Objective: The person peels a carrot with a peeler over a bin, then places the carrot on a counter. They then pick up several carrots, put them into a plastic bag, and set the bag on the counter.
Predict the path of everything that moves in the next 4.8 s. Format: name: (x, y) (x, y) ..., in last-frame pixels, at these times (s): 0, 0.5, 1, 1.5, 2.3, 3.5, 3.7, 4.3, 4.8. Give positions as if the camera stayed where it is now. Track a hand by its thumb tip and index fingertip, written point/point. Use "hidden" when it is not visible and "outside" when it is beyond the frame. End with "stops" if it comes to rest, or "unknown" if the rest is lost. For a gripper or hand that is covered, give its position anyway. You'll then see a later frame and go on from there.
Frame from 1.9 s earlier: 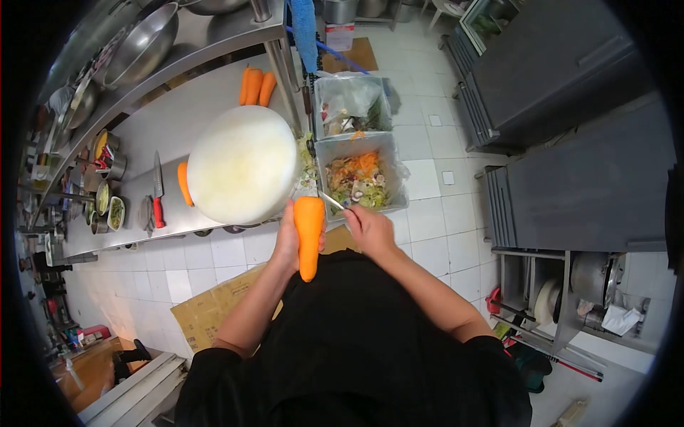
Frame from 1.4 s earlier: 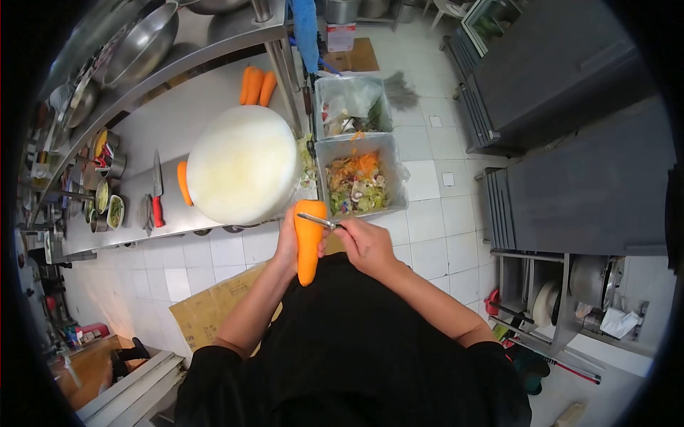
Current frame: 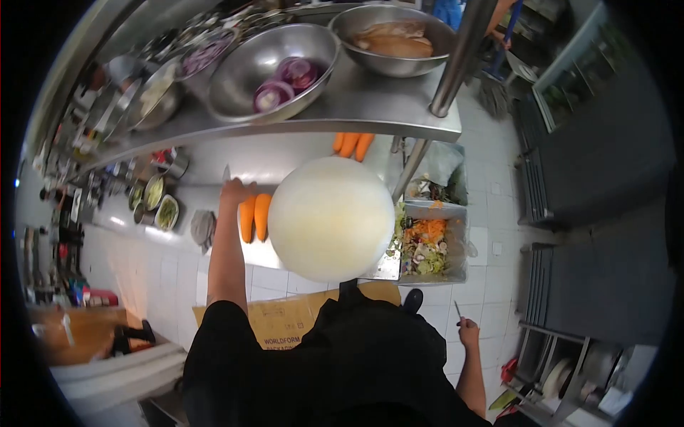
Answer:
metal vegetable peeler: (458, 312) (437, 356) (477, 298) (437, 296) (419, 303) (424, 300) (426, 283) (399, 319) (400, 319)
orange carrot: (349, 144) (360, 187) (377, 256) (413, 283) (401, 301) (399, 312) (393, 314) stops
left hand: (253, 187)/(238, 179) (362, 137)/(358, 121) (371, 262)/(367, 237) (406, 275)/(414, 267) (396, 287)/(405, 281) (393, 294)/(405, 295) (387, 295)/(400, 298) (381, 292)/(396, 297) (382, 294)/(397, 298)
right hand: (463, 317)/(459, 326) (439, 362)/(434, 368) (482, 304)/(483, 309) (450, 307)/(451, 304) (433, 314)/(434, 311) (430, 303)/(429, 302) (430, 291)/(430, 291) (420, 322)/(419, 318) (417, 323)/(416, 319)

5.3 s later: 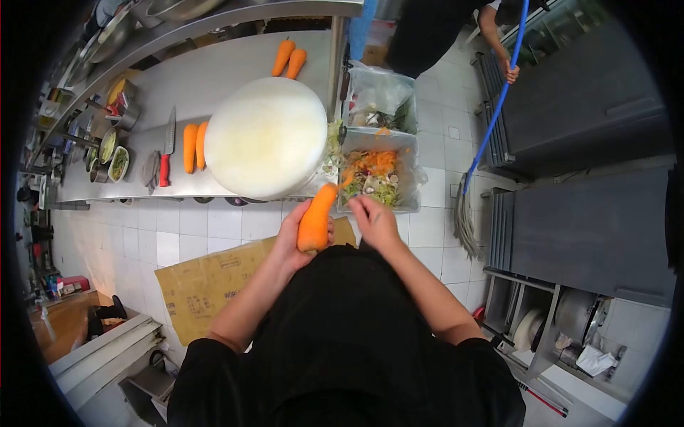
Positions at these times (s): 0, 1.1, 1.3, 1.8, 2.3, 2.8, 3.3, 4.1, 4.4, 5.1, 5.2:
metal vegetable peeler: (346, 200) (367, 182) (329, 222) (351, 197) (351, 175) (354, 186) (342, 199) (391, 196) (353, 191) (356, 187) (373, 183)
orange carrot: (316, 220) (326, 220) (321, 213) (325, 218) (324, 222) (325, 225) (324, 216) (313, 182) (335, 213) (328, 220) (328, 220)
left hand: (307, 201)/(326, 207) (316, 200)/(334, 213) (310, 196)/(329, 207) (317, 202)/(336, 212) (315, 208)/(333, 219) (319, 211)/(340, 221) (314, 202)/(335, 211) (306, 167)/(314, 153) (321, 181)/(348, 198) (318, 187)/(345, 208) (315, 186)/(343, 206)
right hand: (352, 203)/(354, 203) (371, 193)/(372, 194) (350, 227)/(351, 226) (361, 202)/(363, 202) (361, 187)/(364, 188) (363, 194)/(366, 200) (361, 211)/(366, 205) (393, 203)/(391, 206) (369, 203)/(372, 203) (371, 202)/(375, 201) (379, 199)/(382, 200)

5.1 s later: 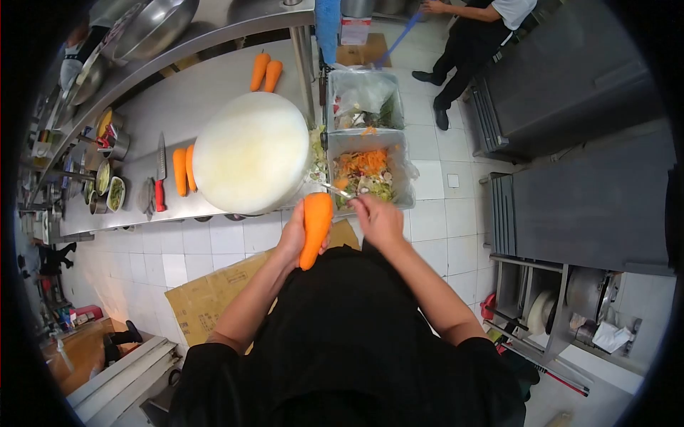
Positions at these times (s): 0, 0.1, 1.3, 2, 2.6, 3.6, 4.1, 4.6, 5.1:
metal vegetable peeler: (340, 192) (357, 186) (332, 207) (342, 198) (331, 210) (333, 216) (352, 195) (324, 220) (363, 194)
right hand: (356, 205)/(361, 204) (365, 202)/(368, 202) (345, 220)/(347, 217) (357, 213)/(357, 213) (343, 214)/(345, 212) (345, 221)/(347, 219) (362, 208)/(365, 211) (346, 228)/(349, 225) (372, 205)/(372, 207)

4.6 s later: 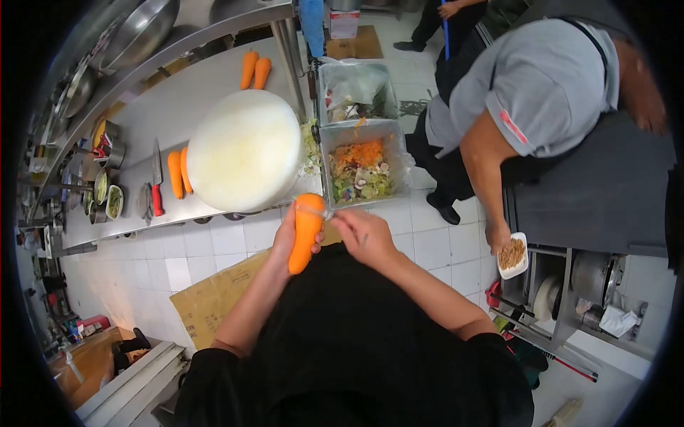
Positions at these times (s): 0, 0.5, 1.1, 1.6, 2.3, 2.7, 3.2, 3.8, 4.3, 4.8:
metal vegetable peeler: (317, 212) (357, 185) (404, 191) (383, 245) (398, 253) (426, 181) (335, 198) (343, 191) (325, 201) (306, 218)
orange carrot: (306, 232) (302, 232) (170, 195) (164, 179) stops
orange carrot: (248, 69) (248, 69) (248, 69) (248, 69) (226, 80) (221, 129) (330, 191) (309, 209) (302, 210) (299, 211)
left hand: (292, 201)/(317, 214) (295, 203)/(320, 217) (157, 181)/(164, 174) (158, 142)/(150, 142) (221, 68)/(228, 73) (197, 114)/(203, 113) (320, 172)/(338, 172) (299, 192)/(314, 191) (292, 193)/(308, 193) (289, 195)/(306, 197)
right hand: (340, 219)/(343, 215) (367, 195)/(367, 197) (410, 196)/(410, 205) (386, 252)/(386, 260) (401, 260)/(399, 267) (431, 188)/(431, 194) (357, 207)/(360, 204) (350, 197)/(352, 196) (339, 211)/(341, 210) (325, 224)/(329, 219)

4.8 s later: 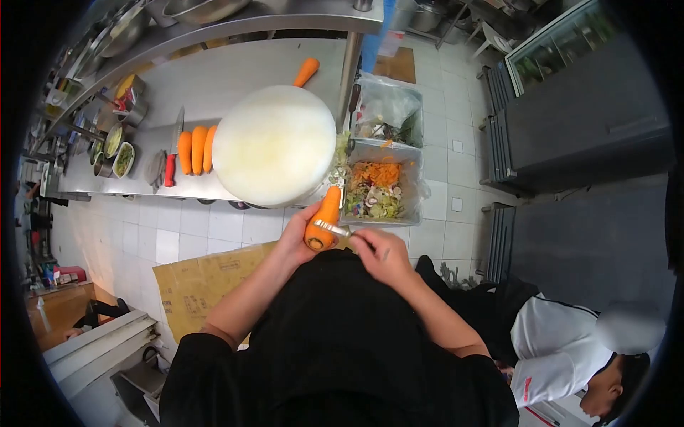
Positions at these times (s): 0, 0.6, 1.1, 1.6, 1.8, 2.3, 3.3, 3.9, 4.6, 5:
metal vegetable peeler: (336, 230) (361, 201) (364, 191) (359, 198) (336, 229) (346, 210) (355, 196) (337, 228) (359, 194) (352, 196)
orange carrot: (324, 220) (331, 223) (333, 226) (326, 231) (323, 224) (320, 228) (326, 240) (319, 232) (327, 232) (326, 228)
left hand: (318, 202)/(334, 208) (323, 205)/(341, 212) (326, 208)/(345, 217) (317, 210)/(334, 218) (315, 208)/(331, 216) (310, 211)/(328, 218) (317, 221)/(333, 229) (310, 215)/(326, 222) (319, 215)/(337, 225) (317, 213)/(335, 223)
right hand: (354, 239)/(357, 235) (366, 211)/(368, 212) (372, 202)/(374, 207) (368, 211)/(369, 212) (352, 237)/(354, 235) (353, 218)/(356, 217) (363, 208)/(367, 212) (352, 240)/(354, 238) (366, 207)/(369, 208) (362, 210)/(364, 211)

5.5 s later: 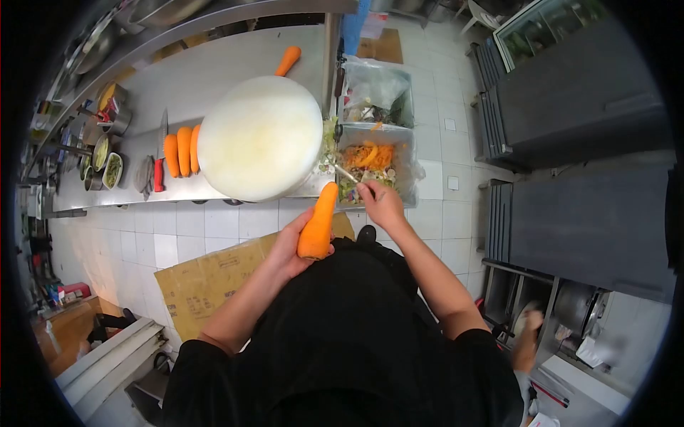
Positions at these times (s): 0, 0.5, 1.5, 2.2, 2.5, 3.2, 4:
metal vegetable peeler: (348, 176) (352, 176) (409, 196) (349, 187) (372, 172) (370, 181) (349, 198)
orange carrot: (318, 223) (317, 224) (310, 166) (329, 203) (330, 217) (329, 217) (336, 218)
left hand: (307, 208)/(326, 215) (305, 209)/(324, 217) (292, 165)/(282, 126) (308, 165)/(337, 174) (319, 177)/(345, 194) (310, 178)/(340, 192) (319, 177)/(348, 196)
right hand: (358, 186)/(362, 189) (363, 185)/(366, 189) (416, 209)/(410, 213) (367, 202)/(372, 200) (378, 186)/(381, 189) (377, 197)/(376, 199) (370, 212)/(370, 210)

